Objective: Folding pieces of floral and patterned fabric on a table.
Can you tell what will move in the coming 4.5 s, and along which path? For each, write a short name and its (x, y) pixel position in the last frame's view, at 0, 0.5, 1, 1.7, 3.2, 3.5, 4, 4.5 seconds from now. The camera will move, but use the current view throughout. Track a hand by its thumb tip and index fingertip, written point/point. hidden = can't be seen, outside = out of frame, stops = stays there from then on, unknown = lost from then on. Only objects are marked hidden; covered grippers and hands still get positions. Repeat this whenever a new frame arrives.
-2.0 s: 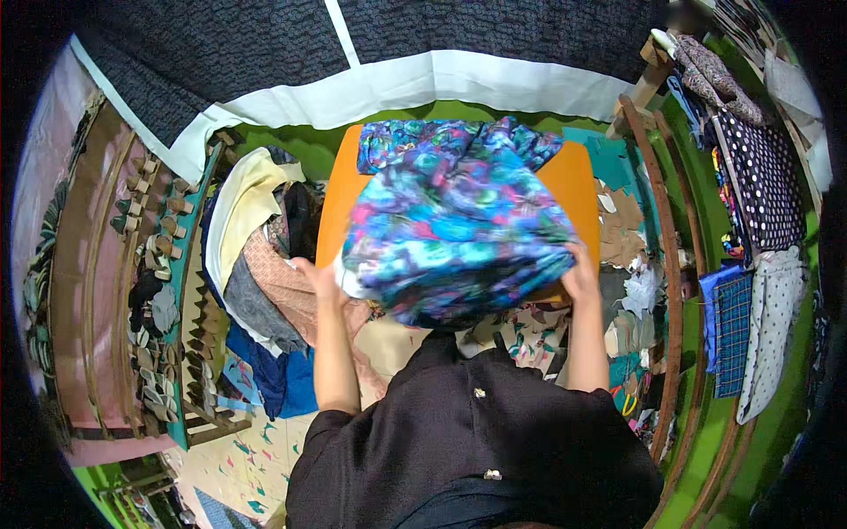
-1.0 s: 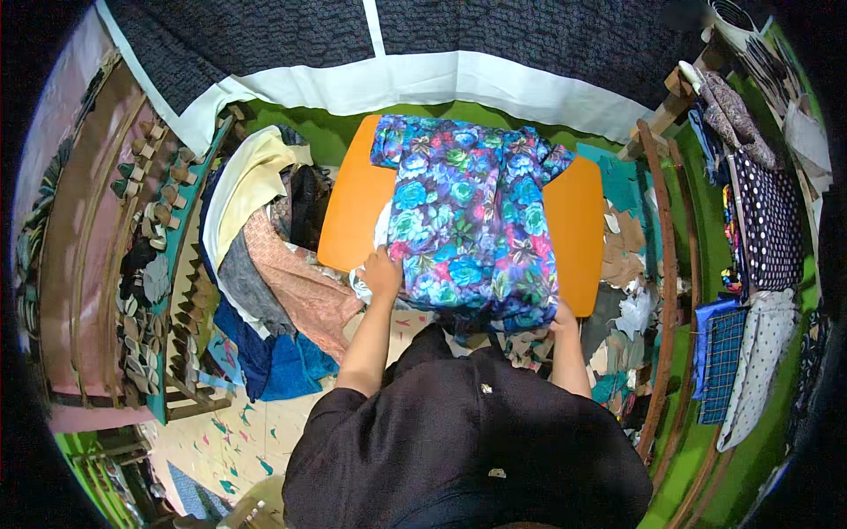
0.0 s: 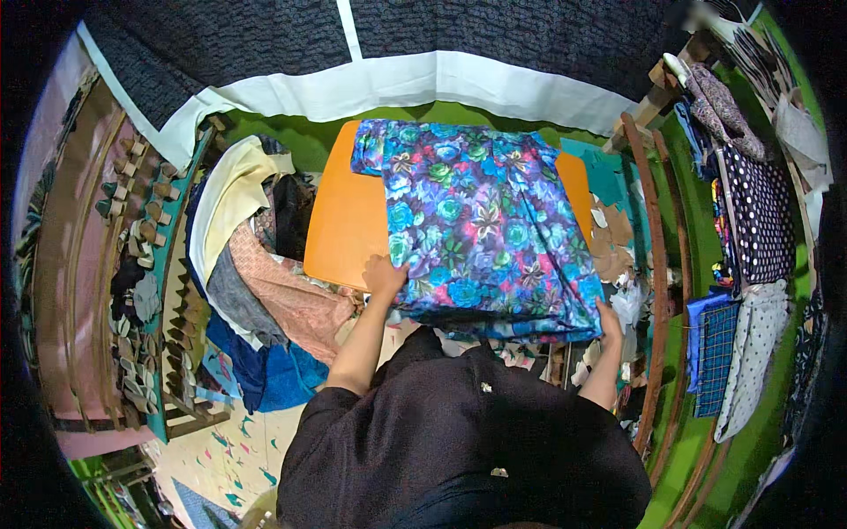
blue floral fabric with white underside: (482, 227) (459, 223) (480, 166) (452, 214) (445, 233) (437, 233) (440, 229) (445, 224)
left hand: (408, 266)/(389, 263) (356, 203)/(371, 212) (325, 94)/(343, 100) (363, 283)/(349, 279) (301, 251)/(309, 250) (265, 257)/(268, 254) (294, 271)/(297, 275) (315, 267)/(314, 266)
right hand: (596, 302)/(591, 305) (592, 240)/(577, 236) (650, 165)/(634, 152) (556, 279)/(581, 274) (580, 300)/(576, 296) (549, 315)/(548, 304) (569, 319)/(568, 319) (547, 347)/(546, 340)

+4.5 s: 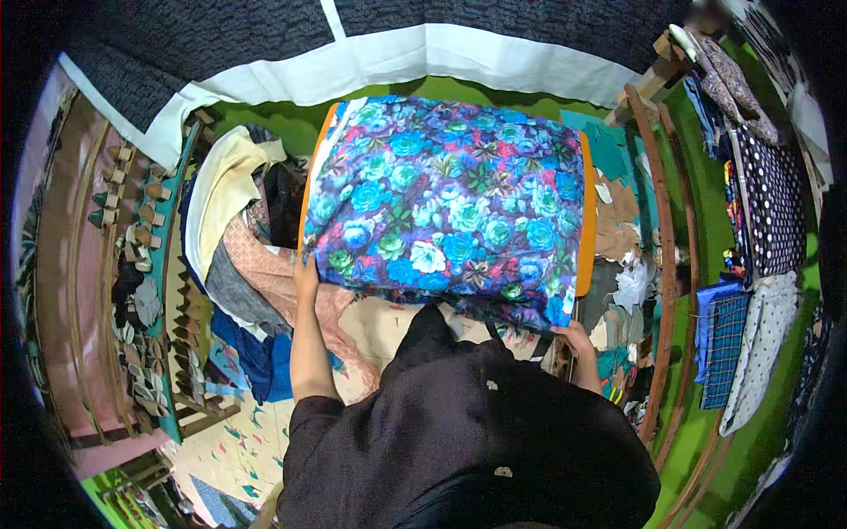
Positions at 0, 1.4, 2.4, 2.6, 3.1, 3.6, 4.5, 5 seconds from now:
blue floral fabric with white underside: (447, 205) (442, 203) (440, 221) (444, 220) (452, 201) (439, 197) (450, 196) (439, 192)
left hand: (313, 253)/(313, 252) (317, 207)/(320, 213) (263, 221)/(272, 219) (292, 286)/(298, 288) (319, 222)/(298, 221) (296, 209)/(290, 215) (318, 190)/(332, 195) (290, 187)/(301, 194)
right hand: (553, 331)/(553, 324) (580, 239)/(579, 242) (618, 234)/(607, 228) (599, 289)/(595, 288) (581, 257)/(585, 257) (580, 241)/(581, 242) (585, 230)/(588, 236) (586, 216)/(581, 219)

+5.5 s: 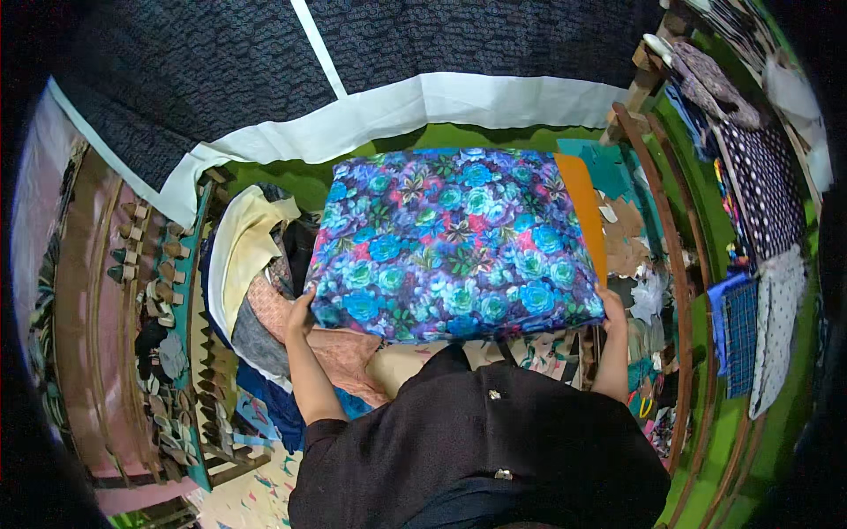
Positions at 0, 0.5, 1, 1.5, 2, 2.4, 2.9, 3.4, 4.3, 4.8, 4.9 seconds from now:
blue floral fabric with white underside: (454, 246) (447, 296) (431, 331) (421, 366) (417, 378) (396, 412) (288, 425) (369, 463) (399, 455) (451, 419) (453, 404)
left hand: (312, 290)/(320, 293) (315, 368)/(325, 364) (307, 397)/(315, 392) (301, 423)/(303, 419) (315, 454)/(311, 452) (255, 420)/(264, 418) (217, 511)/(216, 495) (234, 450)/(237, 444) (169, 353)/(167, 345) (171, 359)/(162, 286) (173, 325)/(174, 272)
right hand: (595, 286)/(588, 291) (576, 374)/(569, 373) (558, 412)/(555, 410) (562, 433)/(560, 435) (540, 466)/(544, 462) (552, 415)/(546, 414) (431, 430)/(430, 431) (527, 413)/(521, 411) (760, 357)/(760, 345) (777, 306)/(782, 292) (768, 285)/(763, 284)

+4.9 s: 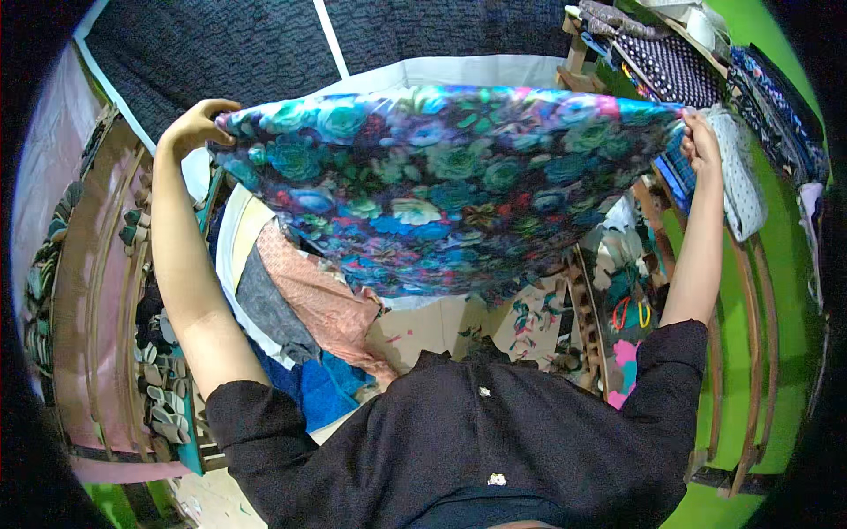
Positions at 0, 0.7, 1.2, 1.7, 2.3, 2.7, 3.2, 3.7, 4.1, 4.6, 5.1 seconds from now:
blue floral fabric with white underside: (443, 185) (444, 104) (419, 52) (433, 148) (439, 174) (441, 176) (435, 174) (434, 172) (435, 124) (436, 132) (443, 177)
left hand: (229, 142)/(243, 112) (285, 45)/(302, 50) outside (324, 194)/(323, 189) (333, 234)/(325, 226) (357, 242)/(351, 236) (366, 203)/(358, 199) (367, 156)/(359, 155) (323, 69)/(326, 69) (303, 179)/(298, 181) (375, 228)/(368, 220)
right hand: (686, 109)/(684, 113) (570, 69)/(583, 22) (546, 4)/outside (558, 153)/(572, 149) (556, 204)/(560, 205) (521, 220)/(540, 212) (507, 189)/(529, 177) (511, 147)/(528, 145) (540, 57)/(537, 60) (587, 155)/(584, 154) (523, 219)/(540, 213)

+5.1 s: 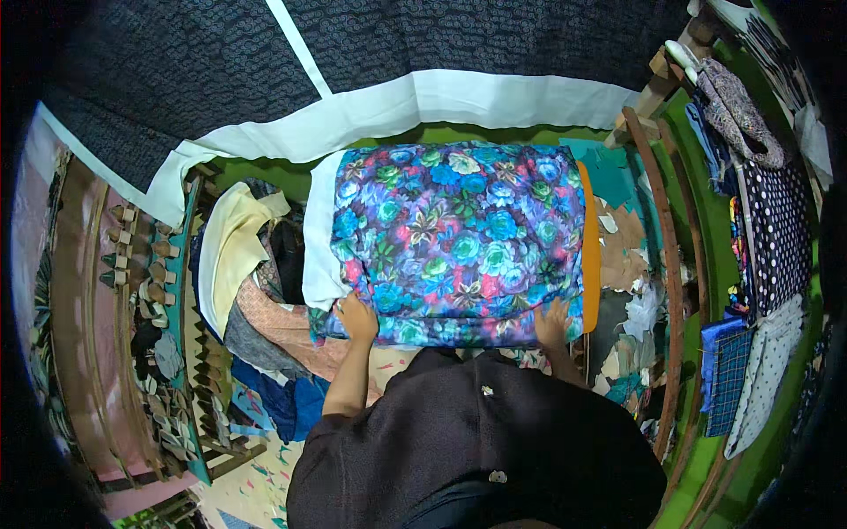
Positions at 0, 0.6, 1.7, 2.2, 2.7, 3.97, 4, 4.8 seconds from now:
blue floral fabric with white underside: (450, 246) (445, 243) (453, 260) (448, 250) (450, 236) (449, 271) (448, 271) (438, 273)
left hand: (364, 307)/(356, 296) (359, 221)/(352, 217) (324, 368)/(322, 364) (305, 289)/(300, 284) (389, 175)/(388, 154) (383, 237)/(390, 223) (380, 238)/(389, 226) (367, 212)/(370, 199)
right hand: (536, 310)/(557, 300) (552, 226)/(569, 216) (602, 335)/(596, 334) (592, 277)/(605, 270) (525, 172)/(523, 144) (492, 224)/(490, 207) (486, 221)/(484, 205) (515, 207)/(518, 206)

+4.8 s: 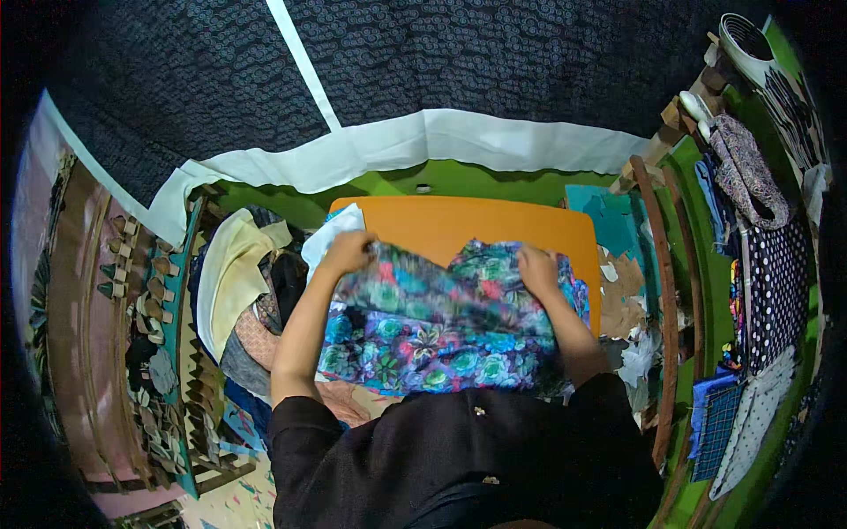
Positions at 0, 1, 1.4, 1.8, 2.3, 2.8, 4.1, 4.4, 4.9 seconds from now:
blue floral fabric with white underside: (439, 321) (460, 309) (465, 323) (466, 339) (470, 336) (476, 285) (473, 328) (476, 377) (462, 315)
left hand: (371, 257)/(375, 243) (537, 300)/(550, 299) (534, 343)/(554, 333) (481, 341)/(491, 301) (365, 315)/(366, 300) (371, 180)/(366, 184) (312, 384)/(321, 370) (327, 445)/(327, 425) (374, 289)/(355, 260)
right hand: (519, 258)/(523, 256) (552, 328)/(552, 322) (531, 351)/(559, 309) (564, 354)/(567, 337) (607, 295)/(613, 277) (572, 202)/(575, 201) (594, 382)/(600, 368) (611, 415)/(613, 410) (565, 309)/(599, 285)

